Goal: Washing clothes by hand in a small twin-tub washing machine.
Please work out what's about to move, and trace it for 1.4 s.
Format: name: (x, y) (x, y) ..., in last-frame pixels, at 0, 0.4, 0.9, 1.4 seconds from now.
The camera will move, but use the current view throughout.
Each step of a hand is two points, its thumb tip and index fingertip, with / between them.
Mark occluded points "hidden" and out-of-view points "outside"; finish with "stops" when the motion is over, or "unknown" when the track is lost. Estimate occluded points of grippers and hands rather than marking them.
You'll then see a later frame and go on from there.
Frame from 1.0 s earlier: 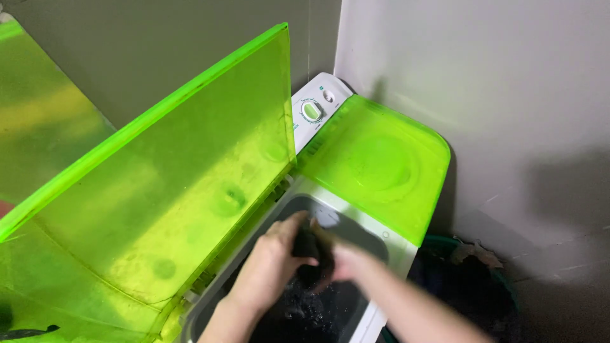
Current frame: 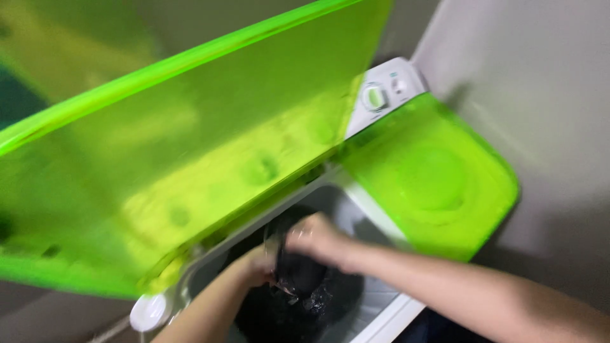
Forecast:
small wet black garment: (297, 264) outside hidden hidden
left hand: (292, 241)/(298, 252) (109, 323)/(128, 336) (158, 324)/(173, 328) (242, 298)/(250, 278)
right hand: (286, 253)/(291, 252) outside/(152, 304) (224, 284)/(225, 303) (267, 323)/(266, 315)

